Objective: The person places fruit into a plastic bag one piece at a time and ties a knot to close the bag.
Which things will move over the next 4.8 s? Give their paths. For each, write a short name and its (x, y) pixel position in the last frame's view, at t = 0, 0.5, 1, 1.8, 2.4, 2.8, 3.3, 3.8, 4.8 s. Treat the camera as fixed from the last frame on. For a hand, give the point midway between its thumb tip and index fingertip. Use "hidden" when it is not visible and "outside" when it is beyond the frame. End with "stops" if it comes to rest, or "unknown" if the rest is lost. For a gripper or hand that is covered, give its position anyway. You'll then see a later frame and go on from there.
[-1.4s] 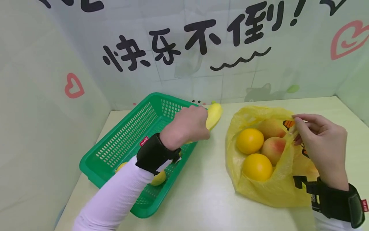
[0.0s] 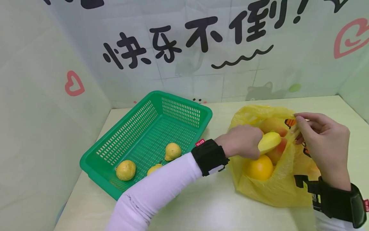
yellow banana: (262, 145) (275, 145) (281, 144) (284, 144) (280, 143) (273, 144) stops
left hand: (249, 150) (261, 150) (268, 150) (274, 142) (271, 145) (253, 123) (226, 108) (199, 105) (180, 146)

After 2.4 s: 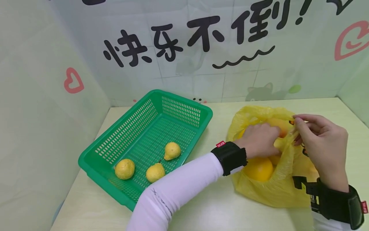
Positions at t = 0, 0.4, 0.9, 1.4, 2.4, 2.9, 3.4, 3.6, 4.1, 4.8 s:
small yellow lemon: (172, 151) (172, 151) (172, 151) (172, 151) (172, 151) (171, 153) (172, 152) (173, 152) (179, 127) (212, 122)
left hand: (271, 146) (253, 124) (227, 108) (199, 105) (180, 145) (179, 152) (179, 153) (178, 152) (179, 126) (211, 122)

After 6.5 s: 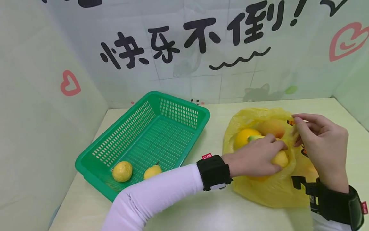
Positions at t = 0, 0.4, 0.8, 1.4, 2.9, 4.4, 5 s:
left hand: (277, 157) (279, 158) (282, 162) (277, 164) (276, 166) (204, 121) (165, 159)

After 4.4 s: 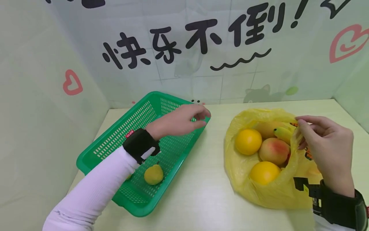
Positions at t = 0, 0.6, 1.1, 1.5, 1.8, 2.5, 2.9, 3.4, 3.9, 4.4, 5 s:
yellow lemon: (153, 175) (153, 175) (153, 180) (153, 181) (153, 182) (160, 157) (166, 126) (186, 114) (218, 118) (256, 139) (277, 155)
left hand: (205, 121) (165, 159) (157, 179) (156, 181) (157, 182) (165, 158) (169, 126) (188, 114) (216, 117) (250, 139) (269, 157)

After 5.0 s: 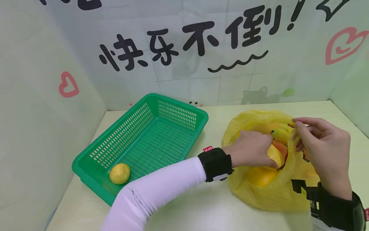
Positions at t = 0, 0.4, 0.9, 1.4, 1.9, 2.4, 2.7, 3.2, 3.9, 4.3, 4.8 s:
yellow lemon: (274, 157) (281, 155) (284, 157) (285, 159) (282, 162) stops
left hand: (267, 158) (272, 159) (272, 158) (275, 157) (271, 156) (258, 142) (247, 126) (210, 112) (168, 123) (153, 142) (139, 165)

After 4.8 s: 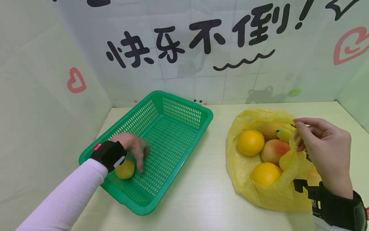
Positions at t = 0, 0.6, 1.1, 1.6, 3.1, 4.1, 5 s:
round yellow lemon: (125, 169) (125, 169) (130, 167) (156, 147) (249, 127) (268, 137) (273, 134)
left hand: (144, 161) (137, 164) (136, 160) (158, 143) (244, 123) (262, 134) (267, 131)

